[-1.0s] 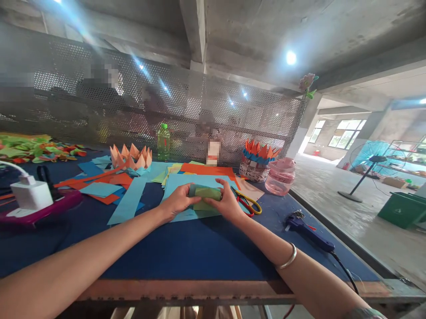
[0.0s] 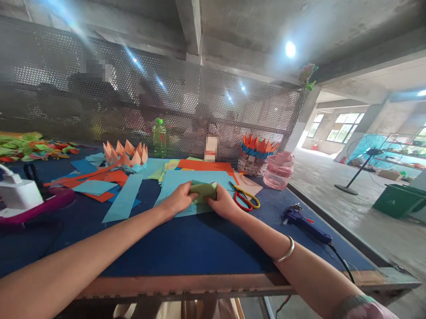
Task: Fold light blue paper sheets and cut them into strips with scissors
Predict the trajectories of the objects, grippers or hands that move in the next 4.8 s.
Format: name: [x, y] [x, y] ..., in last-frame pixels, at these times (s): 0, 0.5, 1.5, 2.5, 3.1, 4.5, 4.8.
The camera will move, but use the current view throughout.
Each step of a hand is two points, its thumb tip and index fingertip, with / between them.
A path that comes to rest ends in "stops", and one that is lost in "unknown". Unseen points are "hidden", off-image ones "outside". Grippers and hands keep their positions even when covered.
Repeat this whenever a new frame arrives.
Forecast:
light green paper square: [203, 191] [204, 190] [205, 182] [204, 178] [205, 186] hidden [206, 178]
small stack of light blue paper squares: [198, 183] hidden hidden hidden hidden [207, 185] [203, 173]
left hand: [204, 195]/[204, 190] [202, 190]/[201, 188] [204, 187]/[199, 191] [198, 182]/[197, 187] [201, 186]/[197, 193] [191, 187]/[211, 178] [199, 180]/[204, 180]
right hand: [206, 199]/[207, 192] [208, 197]/[208, 188] [209, 182]/[213, 176] [201, 193]/[203, 197] [207, 184]/[209, 186] [212, 186]/[208, 179] [210, 182]/[206, 181]

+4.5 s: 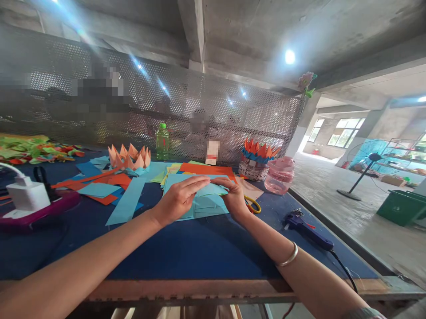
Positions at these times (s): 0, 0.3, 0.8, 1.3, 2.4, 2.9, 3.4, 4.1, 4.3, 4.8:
light green paper square: hidden [208, 182] [199, 188] [199, 192] [199, 186] [187, 179] [192, 178] [188, 174] stops
red and yellow handled scissors: [252, 204] [252, 204] [252, 204] [252, 204] [252, 204] [241, 200] [238, 191] [216, 195] [213, 196] [210, 196]
small stack of light blue paper squares: [209, 189] [205, 178] hidden hidden hidden [187, 182] hidden hidden hidden hidden
left hand: [193, 190]/[213, 183] [201, 184]/[206, 184] [202, 182]/[197, 192] [204, 188]/[205, 189] [201, 181]/[201, 182] [191, 176]/[191, 185] [191, 174]/[193, 174] [185, 169]/[187, 170] [185, 170]/[189, 172] [187, 169]/[189, 175]
right hand: [213, 190]/[210, 184] [211, 186]/[208, 185] [207, 192]/[204, 194] [208, 185]/[203, 190] [206, 191]/[207, 197] [246, 205]/[241, 199] [238, 197]/[238, 186] [210, 192]/[210, 198] [205, 198]/[211, 203] [203, 201]/[210, 204]

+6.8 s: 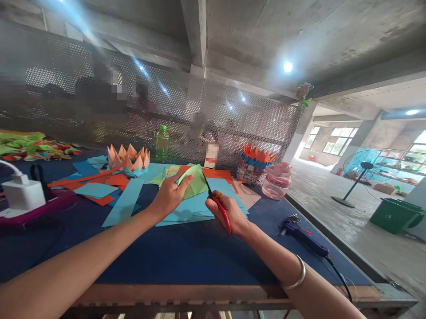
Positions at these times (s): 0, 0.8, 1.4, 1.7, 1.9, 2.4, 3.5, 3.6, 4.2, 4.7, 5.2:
light green paper square: [194, 182] [194, 182] [198, 185] [197, 185] [198, 187] [199, 187] [197, 189] [197, 189] [197, 189] [197, 192] [200, 198]
red and yellow handled scissors: [214, 200] [215, 200] [218, 199] [217, 199] [218, 199] [218, 199] [243, 199] [248, 200] [259, 206] stops
left hand: [194, 176]/[195, 178] [196, 176]/[198, 178] [199, 178]/[201, 180] [199, 179]/[201, 181] [202, 181]/[203, 184] [203, 181]/[203, 186] unknown
right hand: [205, 201]/[215, 209] [206, 200]/[217, 208] [205, 198]/[213, 207] [206, 198]/[217, 207] [207, 197]/[217, 207] [206, 198]/[217, 206] [243, 195]/[244, 193] [248, 197]/[249, 195] [225, 210]/[208, 204] [222, 206]/[210, 199] [206, 201]/[212, 207]

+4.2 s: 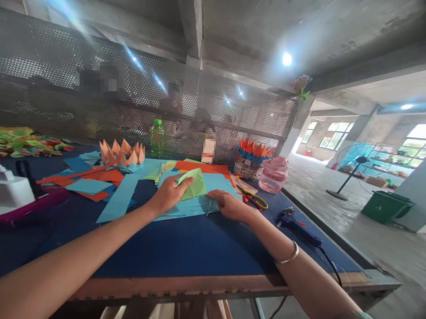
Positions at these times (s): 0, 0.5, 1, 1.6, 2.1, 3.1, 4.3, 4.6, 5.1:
light green paper square: [192, 184] [192, 186] [195, 193] [207, 185] [213, 182] [201, 189] [126, 191] stops
small stack of light blue paper squares: hidden hidden hidden [190, 185] [182, 195] hidden [182, 198] hidden hidden
left hand: [196, 178]/[196, 182] [197, 179]/[195, 186] [204, 188]/[198, 196] [197, 183]/[189, 188] [183, 196]/[173, 196] [200, 197]/[194, 199] [169, 181]/[168, 174] [187, 195]/[188, 187] [188, 193]/[189, 189]
right hand: [222, 204]/[204, 199] [219, 201]/[207, 194] [202, 196]/[209, 202] [215, 189]/[217, 198] [219, 186]/[219, 188] [209, 192]/[212, 196] [212, 194]/[211, 197] [219, 200]/[215, 199] [217, 214]/[215, 214]

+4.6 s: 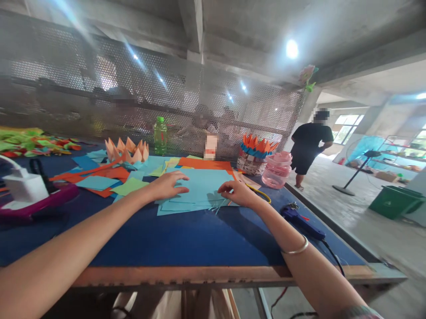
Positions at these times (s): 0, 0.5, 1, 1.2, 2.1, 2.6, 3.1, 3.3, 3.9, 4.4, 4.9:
thin light blue paper trimmings: [215, 207] [215, 206] [219, 195] [233, 188] [219, 192] [212, 192] hidden hidden hidden hidden hidden
left hand: [190, 190]/[191, 183] [191, 188]/[192, 185] [191, 188]/[191, 185] [192, 188]/[192, 186] [206, 199]/[203, 202] [206, 190]/[207, 192] [196, 184]/[199, 186] [195, 184]/[198, 186] [188, 181]/[191, 183] [186, 182]/[190, 184] [185, 191]/[188, 181]
right hand: [222, 195]/[217, 194] [219, 208]/[218, 208] [219, 195]/[217, 197] [232, 194]/[230, 194] [219, 197]/[220, 199] [210, 197]/[217, 196] outside [288, 265]/[275, 268] [227, 178]/[229, 174] outside [218, 206]/[214, 208]

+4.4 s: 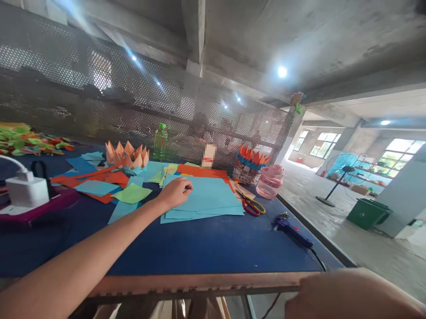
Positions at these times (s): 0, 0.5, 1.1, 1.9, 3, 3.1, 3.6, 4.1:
small stack of light blue paper squares: hidden hidden [191, 196] [202, 194] [188, 191] [187, 191] [187, 191] [190, 208]
left hand: [190, 190]/[192, 193] [188, 199]/[190, 189] [195, 196]/[192, 194] [204, 197]/[196, 197] unknown
right hand: outside [223, 215]/[218, 217] [213, 199]/[210, 198] [211, 196]/[217, 203] [220, 189]/[221, 194] stops

